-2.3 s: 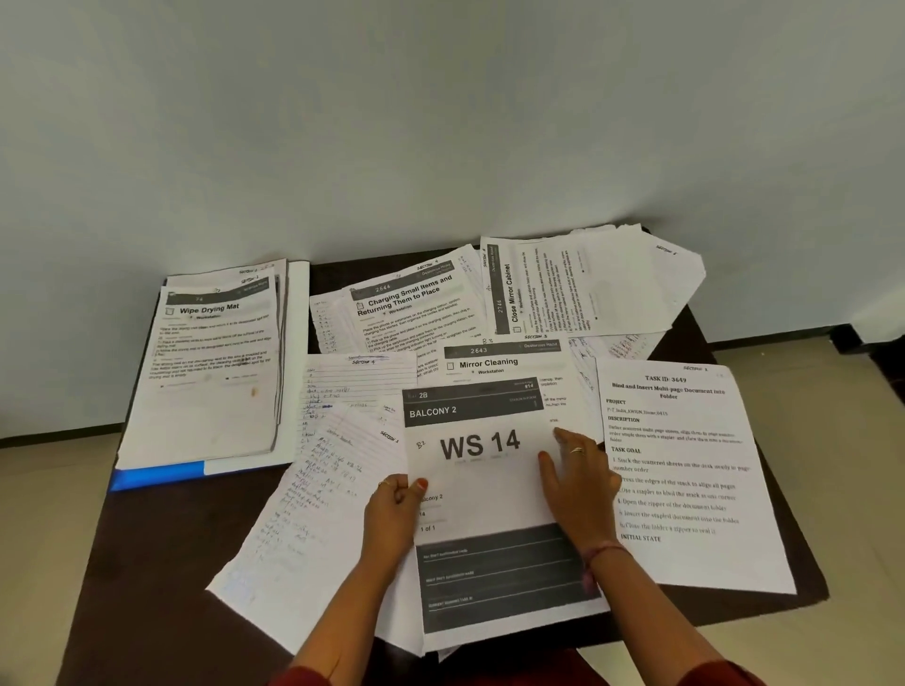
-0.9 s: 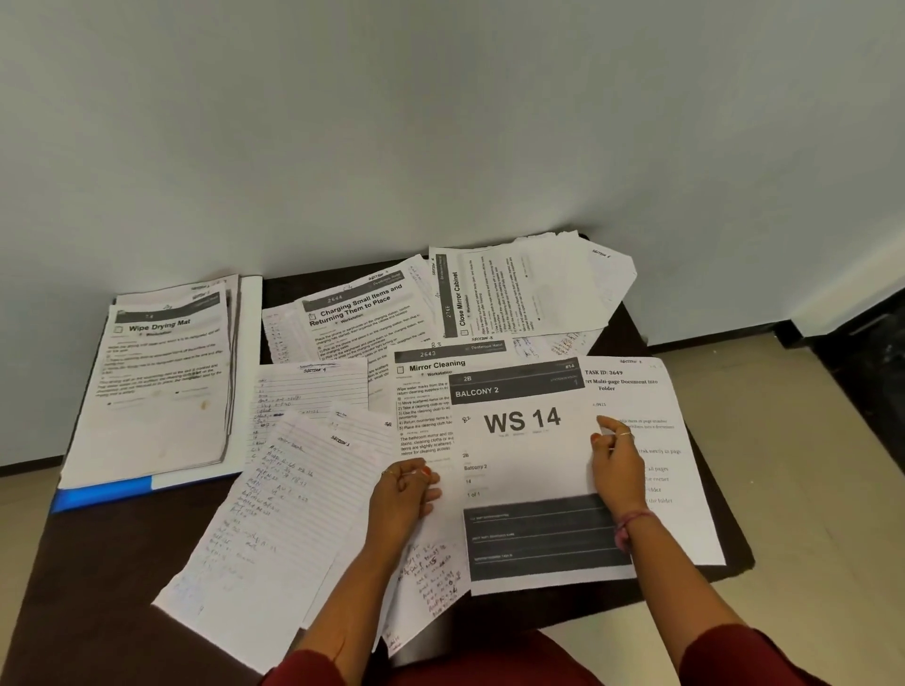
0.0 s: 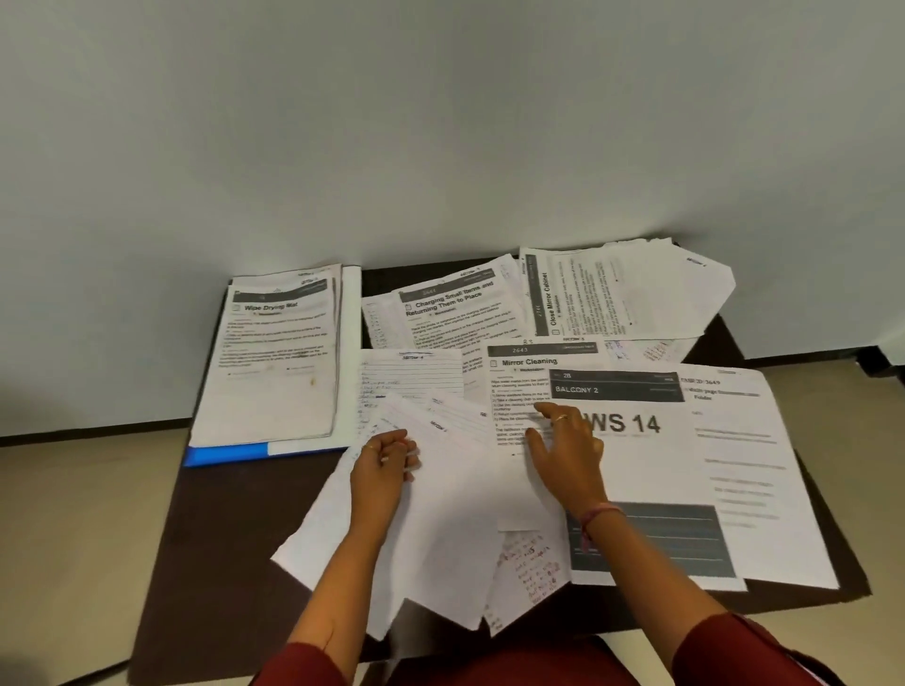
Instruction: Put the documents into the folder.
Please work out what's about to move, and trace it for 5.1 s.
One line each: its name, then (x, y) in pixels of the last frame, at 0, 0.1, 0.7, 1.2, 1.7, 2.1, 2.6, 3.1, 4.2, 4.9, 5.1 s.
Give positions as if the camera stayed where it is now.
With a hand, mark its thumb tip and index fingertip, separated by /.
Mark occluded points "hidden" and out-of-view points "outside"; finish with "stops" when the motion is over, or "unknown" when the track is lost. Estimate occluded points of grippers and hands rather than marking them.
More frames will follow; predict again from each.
WS 14 printed sheet: (636, 470) (636, 470) (636, 470) (636, 470) (636, 470) (636, 470) (636, 470) (636, 470) (612, 468) (627, 469) (660, 486)
left hand: (398, 444)/(406, 434) (355, 439)/(360, 428) (209, 428)/(198, 416) (216, 421)/(207, 416) (260, 414)/(246, 392) (349, 436)/(340, 408) (432, 455)/(429, 423) (523, 448)/(509, 424) (508, 413)/(499, 404) (558, 433)/(542, 416) (586, 450)/(581, 437)
right hand: (531, 429)/(535, 405) (488, 425)/(492, 402) (330, 403)/(342, 377) (320, 405)/(342, 380) (370, 410)/(379, 389) (486, 450)/(498, 426) (581, 457)/(606, 441) (664, 446)/(697, 427) (672, 432)/(660, 425) (685, 429)/(681, 423) (721, 444)/(728, 440)

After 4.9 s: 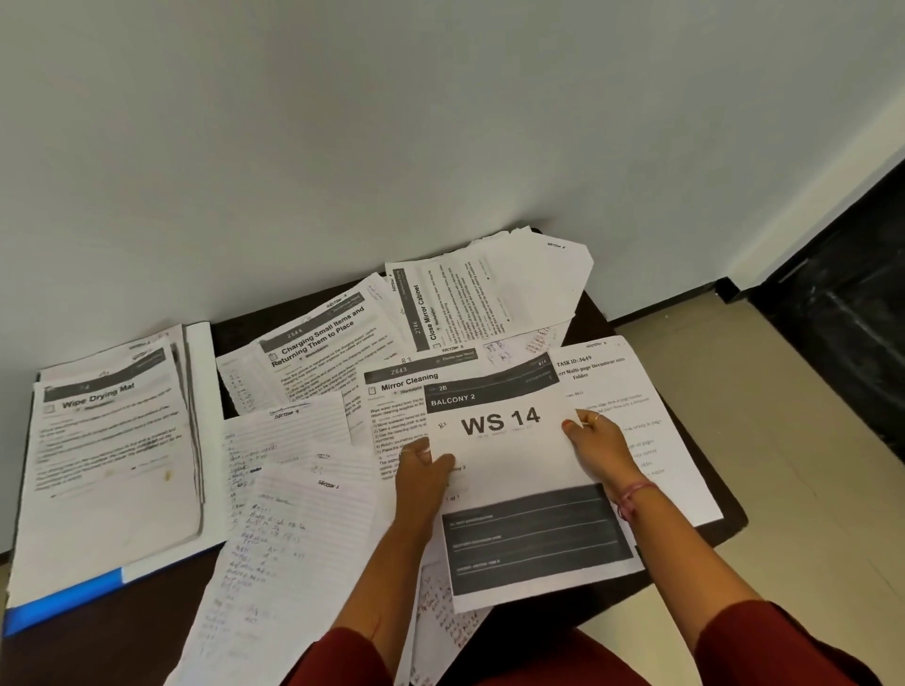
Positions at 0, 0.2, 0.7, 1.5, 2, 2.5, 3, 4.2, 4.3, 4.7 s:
WS 14 printed sheet: (525, 474) (558, 482) (615, 445) (615, 439) (516, 453) (428, 448) (405, 462) (466, 467) stops
Mirror Cleaning printed sheet: (403, 431) (403, 431) (403, 431) (403, 431) (403, 431) hidden hidden (384, 470) stops
left hand: (451, 459)/(433, 443) (482, 467)/(476, 455) (553, 439)/(550, 424) (555, 432)/(555, 420) (440, 449)/(443, 435) (326, 436)/(320, 432) (296, 394)/(282, 382) (369, 415)/(358, 405) (370, 417)/(372, 411) (371, 418)/(379, 414)
right hand: (569, 420)/(566, 412) (602, 424)/(610, 416) (664, 399)/(658, 408) (651, 386)/(655, 386) (543, 397)/(544, 394) (451, 390)/(450, 389) (425, 398)/(424, 399) (498, 416)/(493, 417) stops

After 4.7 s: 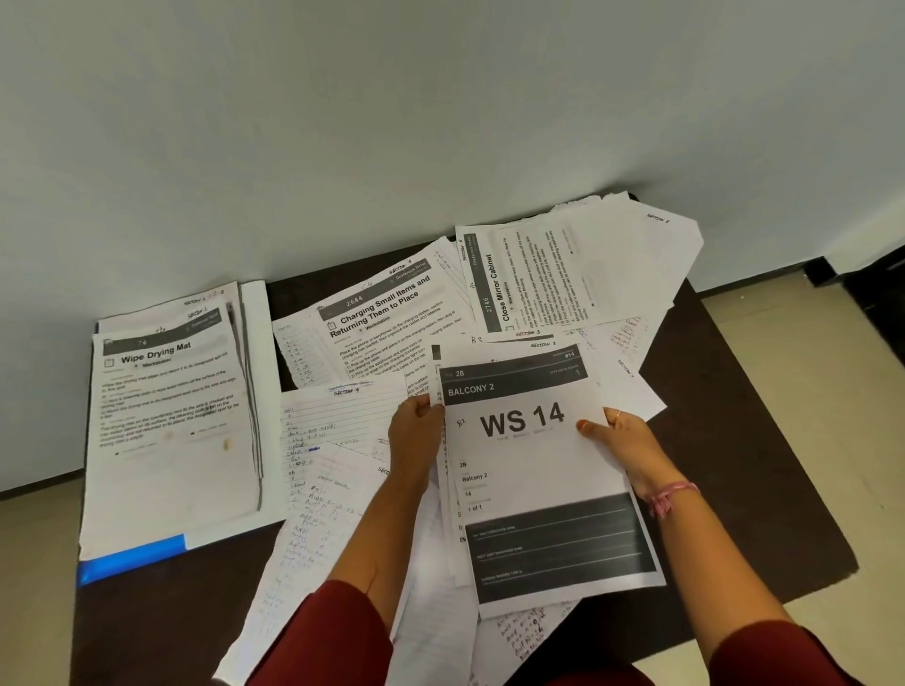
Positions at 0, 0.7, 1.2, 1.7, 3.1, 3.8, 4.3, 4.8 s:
WS 14 printed sheet: (537, 474) (525, 445) (519, 445) (560, 409) (491, 382) (446, 353) (437, 300) (474, 365)
Charging Small Items printed sheet: (394, 339) (394, 339) (394, 339) (394, 339) (394, 362) (390, 247) (436, 123) (442, 210)
left hand: (437, 407)/(445, 403) (445, 403)/(448, 401) (448, 406)/(445, 399) (477, 375)/(477, 368) (377, 359)/(351, 352) (360, 316)/(363, 321) (322, 258)/(332, 255) (365, 320)/(383, 312)
right hand: (579, 420)/(573, 420) (573, 386)/(581, 415) (554, 396)/(569, 389) (602, 382)/(596, 380) (515, 338)/(526, 333) (488, 321)/(494, 309) (504, 277)/(509, 259) (533, 338)/(535, 338)

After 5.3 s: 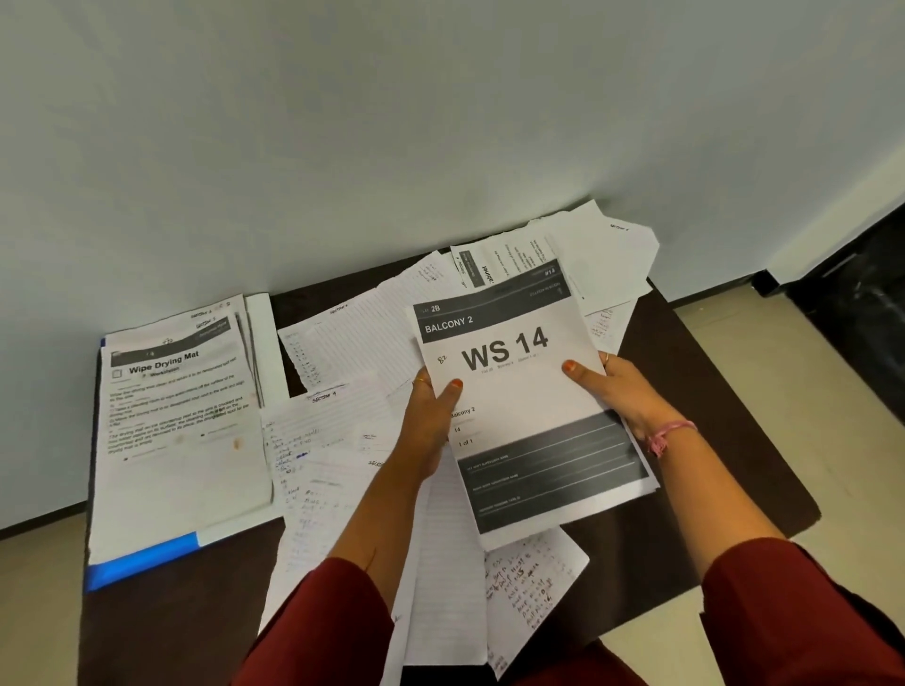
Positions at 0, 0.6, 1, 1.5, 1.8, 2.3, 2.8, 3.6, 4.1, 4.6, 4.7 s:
WS 14 printed sheet: (526, 399) (620, 384) (637, 373) (642, 373) (655, 380) (605, 408) (537, 463) (517, 473) (523, 385) (532, 356) (532, 359)
Close Mirror Cabinet printed sheet: (544, 259) (544, 259) (581, 246) (585, 241) (572, 266) (516, 316) (453, 501) hidden hidden hidden hidden
left hand: (459, 379)/(451, 363) (524, 364)/(531, 367) (523, 325)/(500, 334) (520, 314)/(519, 315) (488, 327)/(478, 330) (453, 388)/(449, 393) (395, 418)/(404, 426) (423, 445)/(418, 431) (432, 364)/(406, 350) (455, 375)/(421, 357) (459, 383)/(420, 363)
right hand: (566, 363)/(560, 358) (643, 360)/(642, 332) (658, 348)/(653, 336) (658, 347)/(650, 336) (670, 351)/(659, 338) (624, 372)/(612, 358) (558, 417)/(547, 404) (532, 426)/(537, 391) (562, 356)/(552, 334) (567, 321)/(568, 284) (572, 328)/(567, 290)

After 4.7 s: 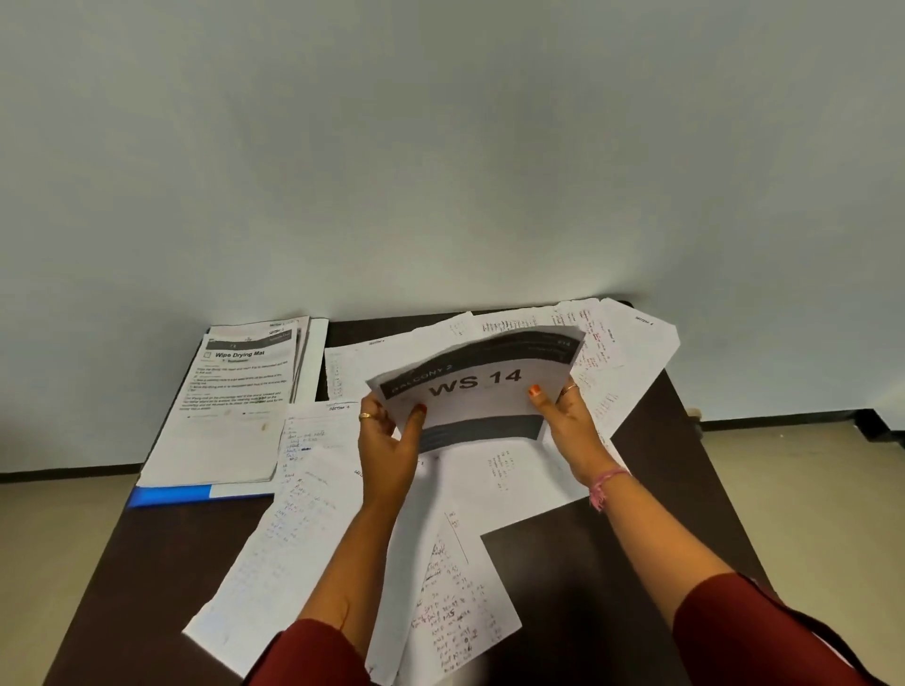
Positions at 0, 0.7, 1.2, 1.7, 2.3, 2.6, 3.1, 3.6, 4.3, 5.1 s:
WS 14 printed sheet: (478, 399) (477, 388) (349, 382) (234, 450) (216, 426) (219, 417) stops
lined sheet headed Section 1: (381, 582) (381, 582) (381, 582) (381, 582) (381, 582) (381, 582) (381, 582) (381, 582) (429, 561) (478, 525)
left hand: (422, 408)/(393, 383) (416, 409)/(409, 399) (284, 386)/(278, 381) (159, 470)/(171, 462) (144, 438)/(154, 432) (153, 426)/(160, 422) (169, 413)/(154, 407) (296, 468)/(294, 438) (376, 527)/(368, 476) (412, 489)/(395, 459)
right hand: (529, 386)/(546, 357) (538, 390)/(539, 395) (422, 372)/(416, 370) (298, 433)/(286, 434) (271, 411)/(284, 405) (275, 401)/(286, 396) (311, 400)/(316, 394) (415, 482)/(424, 465) (441, 505)/(485, 477) (496, 461)/(501, 466)

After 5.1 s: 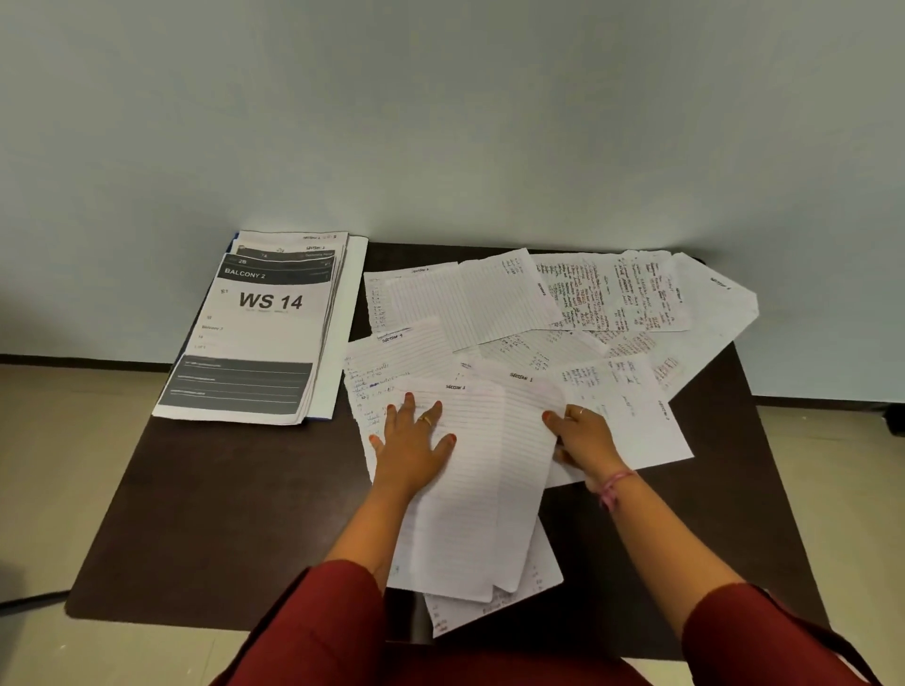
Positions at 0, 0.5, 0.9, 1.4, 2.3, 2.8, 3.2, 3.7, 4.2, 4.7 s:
lined sheet with blue handwriting: (450, 484) (450, 484) (457, 484) (390, 435) (379, 420) stops
lined sheet headed Section 1: (520, 478) (571, 434) (580, 403) (567, 393) (510, 463) (496, 448) (485, 423) (482, 421) (474, 415) (480, 413)
lined sheet with blue corner note: (474, 300) (474, 300) (474, 300) (474, 300) (474, 300) (474, 300) (474, 300) (477, 293) (490, 280) (546, 281)
left hand: (451, 432)/(434, 399) (476, 447)/(451, 409) (439, 456)/(406, 399) (352, 402)/(354, 383) (447, 392)/(451, 416) (442, 404)/(448, 402) (436, 380)/(436, 379) (435, 374)/(435, 374) (429, 364)/(432, 365) (426, 355)/(431, 348)
right hand: (544, 415)/(549, 421) (624, 369)/(616, 371) (640, 334)/(632, 338) (622, 330)/(629, 329) (557, 394)/(564, 399) (545, 389)/(547, 399) (557, 336)/(557, 326) (526, 311)/(551, 307) (557, 289)/(577, 281) (593, 276)/(607, 266)

